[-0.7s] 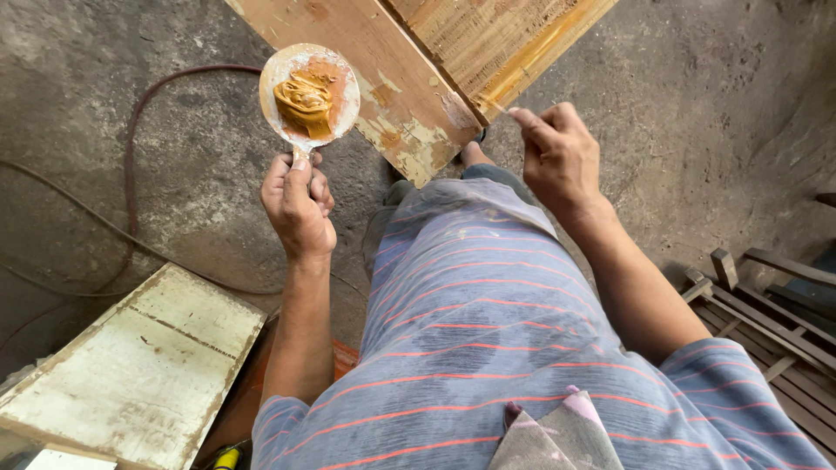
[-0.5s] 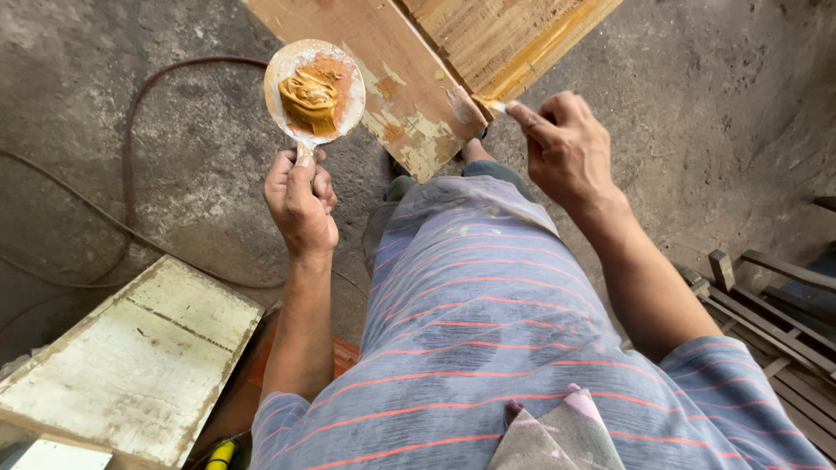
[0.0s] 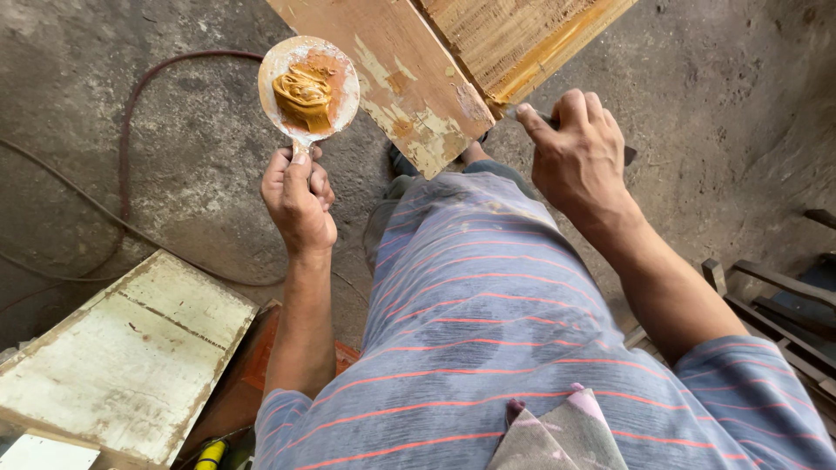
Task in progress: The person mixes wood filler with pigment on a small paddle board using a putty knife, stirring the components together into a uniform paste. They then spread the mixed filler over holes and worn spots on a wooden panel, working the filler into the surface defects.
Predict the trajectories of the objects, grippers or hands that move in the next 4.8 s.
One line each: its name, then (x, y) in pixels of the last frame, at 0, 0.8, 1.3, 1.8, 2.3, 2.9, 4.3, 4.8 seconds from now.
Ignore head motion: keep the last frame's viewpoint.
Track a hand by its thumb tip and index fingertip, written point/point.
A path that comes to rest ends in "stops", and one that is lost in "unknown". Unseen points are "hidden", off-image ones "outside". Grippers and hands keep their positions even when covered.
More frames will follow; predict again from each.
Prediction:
round paddle board with ochre wood filler: (308, 90) (326, 73) (329, 77) (337, 76) (339, 77) (337, 77) (327, 82) (322, 75)
putty knife with dark handle: (520, 114) (572, 53) (544, 80) (506, 129) (611, 26) (570, 3) (551, 26) (573, 29)
left hand: (299, 152)/(315, 158) (310, 137)/(326, 144) (314, 139)/(328, 147) (319, 138)/(334, 144) (320, 140)/(334, 147) (321, 139)/(337, 144) (313, 143)/(328, 147) (311, 138)/(324, 143)
right hand: (542, 133)/(520, 111) (565, 84)/(551, 71) (572, 87)/(557, 79) (540, 121)/(528, 113) (608, 49)/(594, 50) (578, 31)/(570, 7) (565, 49)/(558, 24) (577, 40)/(568, 29)

